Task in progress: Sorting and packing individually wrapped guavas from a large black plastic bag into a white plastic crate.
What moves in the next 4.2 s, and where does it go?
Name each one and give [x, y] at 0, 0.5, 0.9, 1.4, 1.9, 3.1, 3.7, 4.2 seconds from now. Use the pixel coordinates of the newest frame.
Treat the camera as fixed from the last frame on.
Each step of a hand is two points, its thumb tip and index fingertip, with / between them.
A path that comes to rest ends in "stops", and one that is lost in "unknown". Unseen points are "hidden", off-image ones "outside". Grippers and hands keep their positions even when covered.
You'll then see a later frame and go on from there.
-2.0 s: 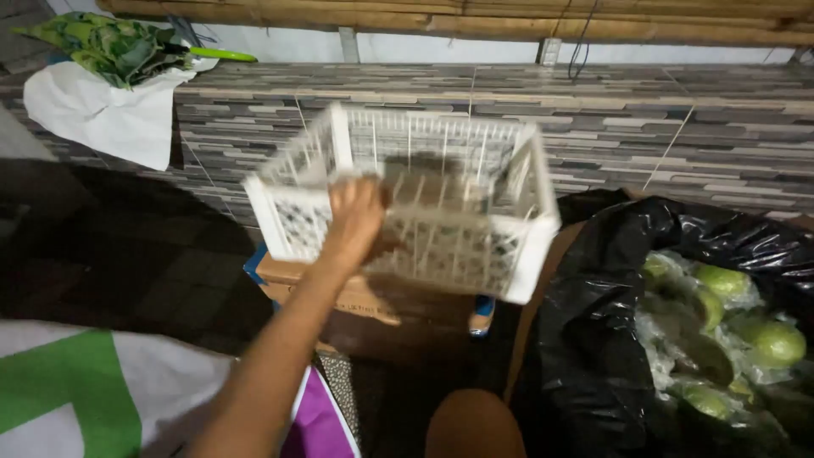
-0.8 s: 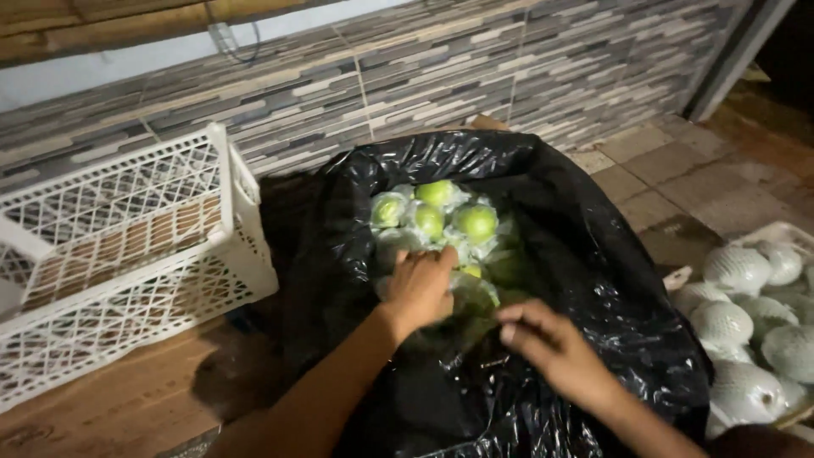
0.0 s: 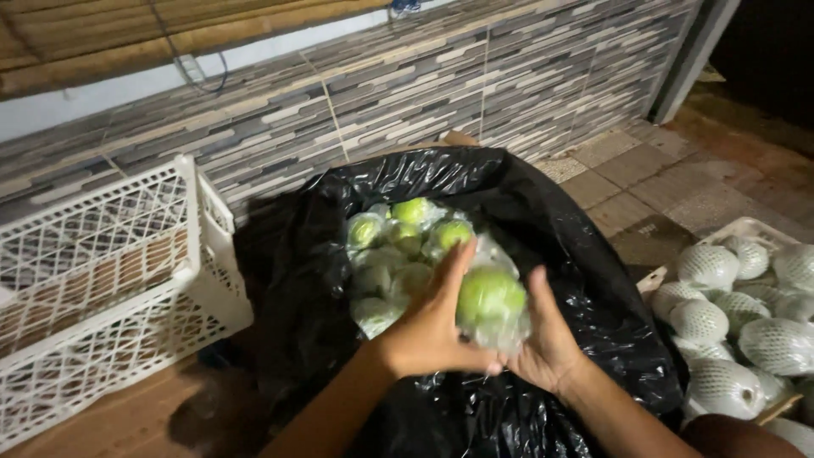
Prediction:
plastic-wrapped green guava: [491, 303] [505, 302] [510, 314] [515, 312] [481, 301] [154, 244] stops
plastic-wrapped green guava: hidden hidden hidden hidden hidden hidden [458, 247] [538, 275]
left hand: [494, 361]/[472, 240] [514, 356]/[476, 246] [515, 349]/[503, 282] [521, 372]/[493, 244] [490, 323]/[466, 261] [422, 278]/[437, 253] [460, 256]/[443, 211] [502, 311]/[476, 232]
right hand: [523, 283]/[478, 280] [512, 335]/[509, 260] [565, 297]/[505, 271] [508, 346]/[516, 275] [512, 359]/[511, 268] [465, 356]/[455, 349] [495, 280]/[476, 273] [509, 306]/[509, 253]

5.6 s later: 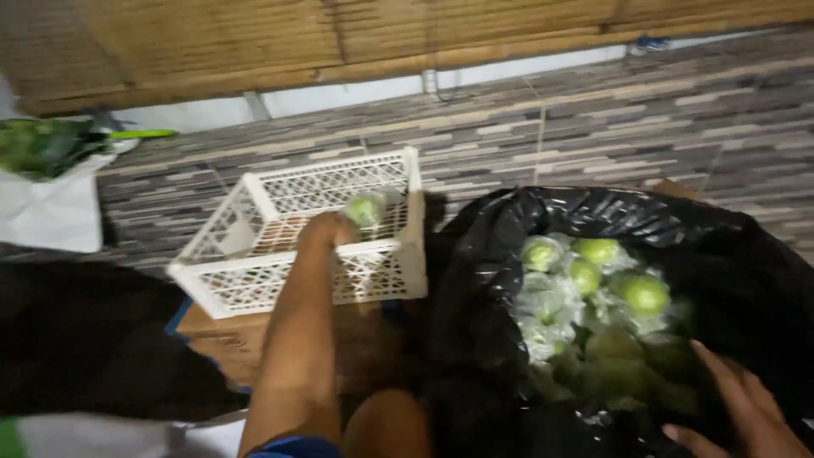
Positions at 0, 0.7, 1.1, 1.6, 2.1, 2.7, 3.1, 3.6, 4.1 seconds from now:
plastic-wrapped green guava: hidden hidden [632, 344] [732, 360] [786, 385] [735, 339] [724, 350] [778, 404] [774, 402]
left hand: [360, 227]/[341, 219] [614, 377]/[614, 357] [647, 352]/[609, 318] [676, 313]/[686, 309] [718, 367]/[713, 391] [681, 381]/[689, 300] [684, 403]/[704, 312] outside/[738, 347] outside/[730, 353]
right hand: [671, 435]/[696, 344] [648, 456]/[620, 427] [664, 427]/[643, 398] [744, 366]/[660, 333] [696, 409]/[735, 349] [785, 428]/outside [749, 438]/[707, 368] [724, 450]/[726, 388] [723, 433]/[728, 377]

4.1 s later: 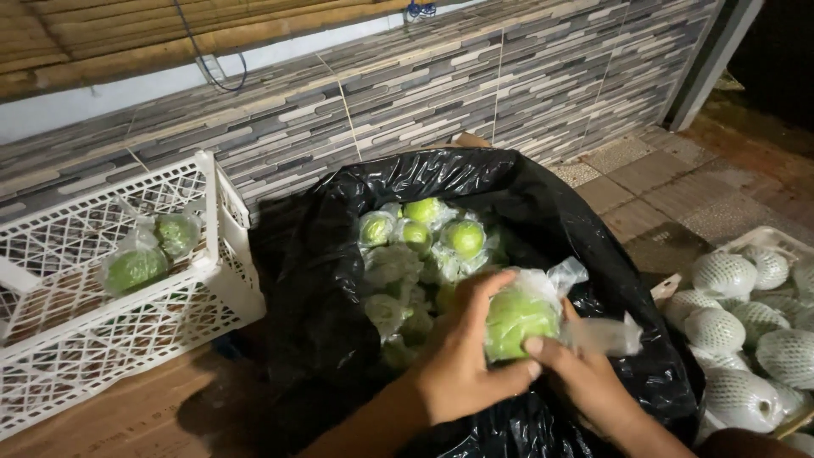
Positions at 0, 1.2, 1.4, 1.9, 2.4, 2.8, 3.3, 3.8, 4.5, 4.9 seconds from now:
plastic-wrapped green guava: [521, 321] hidden hidden [170, 254] stops
plastic-wrapped green guava: hidden hidden hidden [491, 333] [462, 296] [526, 323] [546, 320] [477, 274] [254, 304] [130, 320]
left hand: [534, 375]/[510, 276] [168, 308]/[182, 290] [195, 232]/[185, 210] [506, 350]/[481, 326] [453, 263]/[472, 273] [524, 348]/[515, 266] [558, 383]/[509, 251] [482, 279]/[463, 240] [148, 301]/[126, 306] [308, 242]/[306, 248]
right hand: [528, 339]/[526, 288] [531, 327]/[514, 290] [513, 407]/[467, 372] outside/[451, 432] [500, 369]/[498, 333] [599, 323]/[519, 308] [558, 361]/[550, 275] [539, 387]/[573, 261] [512, 382]/[493, 321] [478, 431]/[452, 393]

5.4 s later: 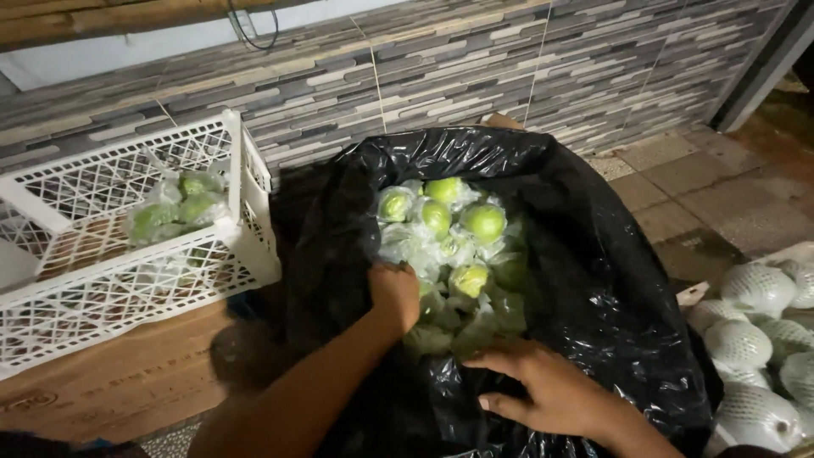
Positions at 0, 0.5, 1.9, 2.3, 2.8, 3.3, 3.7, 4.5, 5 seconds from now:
plastic-wrapped green guava: [397, 282] [520, 281] [384, 210] [110, 214] [115, 230] [120, 246] stops
plastic-wrapped green guava: hidden hidden hidden hidden hidden hidden [422, 311] [494, 299] [411, 236]
left hand: [407, 300]/[404, 270] [521, 297]/[515, 252] [397, 233]/[366, 174] [168, 210]/[101, 202] [178, 214]/[134, 193] [432, 343]/[434, 318] [432, 344]/[426, 300] [490, 336]/[502, 259] [393, 223]/[391, 195]
right hand: [480, 400]/[460, 364] [529, 307]/[501, 276] [532, 379]/[539, 282] [524, 373]/[513, 299] [486, 409]/[457, 383] [470, 408]/[437, 380] [473, 399]/[445, 364] [534, 331]/[503, 274] [541, 325]/[511, 284]

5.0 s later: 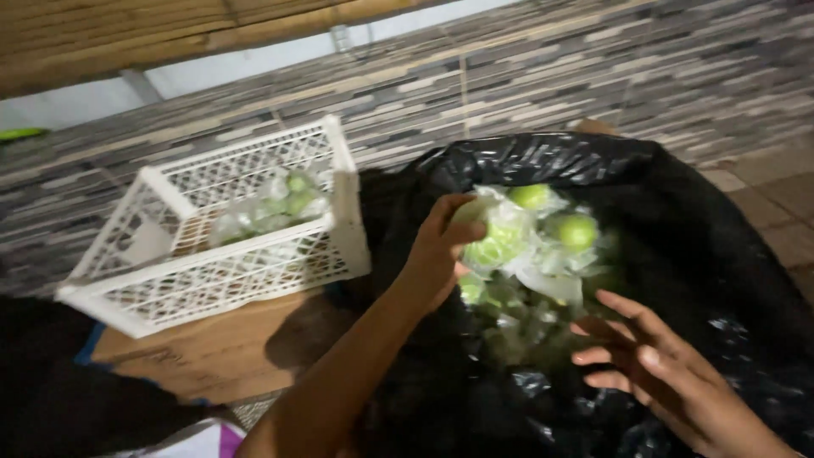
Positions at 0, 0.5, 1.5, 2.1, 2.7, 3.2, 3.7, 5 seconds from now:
plastic-wrapped green guava: [496, 238] [290, 201] hidden hidden hidden hidden hidden hidden
plastic-wrapped green guava: hidden hidden hidden [547, 323] [612, 318] [622, 318] [597, 327] [585, 333]
left hand: [480, 223]/[476, 197] [295, 195]/[296, 190] [529, 353]/[522, 327] [558, 293]/[561, 295] [553, 260]/[566, 263] [561, 265]/[570, 273] [592, 313]/[587, 300] [601, 329]/[596, 299]
right hand: [637, 342]/[600, 296] [622, 346]/[591, 318] [522, 430]/[506, 396] [609, 328]/[601, 317] [616, 332]/[609, 285] [599, 353]/[638, 280] [580, 365]/[629, 274] [567, 369]/[606, 283]

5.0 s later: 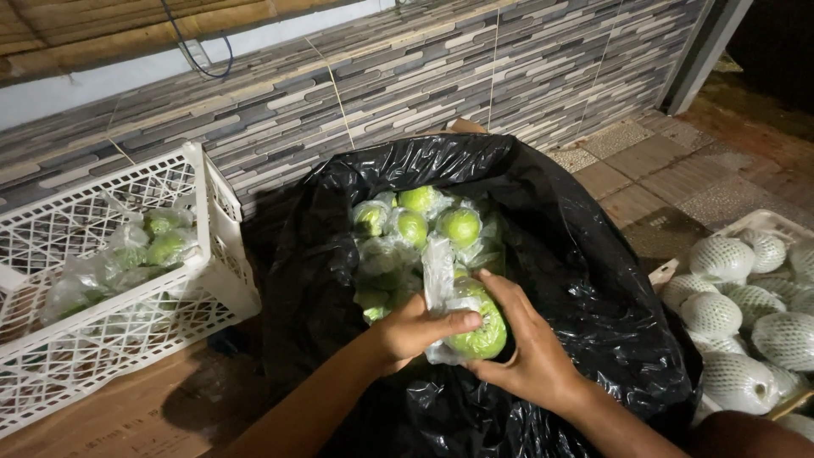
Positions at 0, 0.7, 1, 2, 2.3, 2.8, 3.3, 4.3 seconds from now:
plastic-wrapped green guava: [473, 323] [471, 328] [471, 329] [471, 326] [466, 285] [463, 293] [469, 293] [376, 205]
left hand: [479, 319]/[480, 288] [479, 323]/[481, 291] [480, 324]/[475, 291] [484, 321]/[480, 290] [486, 294]/[464, 264] [474, 329]/[452, 256] [480, 331]/[459, 258] [391, 237]/[359, 185]
right hand: [466, 360]/[483, 272] [462, 365]/[477, 278] [459, 366]/[477, 278] [465, 364]/[478, 278] [492, 312]/[505, 250] [505, 269]/[460, 270] [480, 289]/[471, 271] [526, 272]/[489, 253]

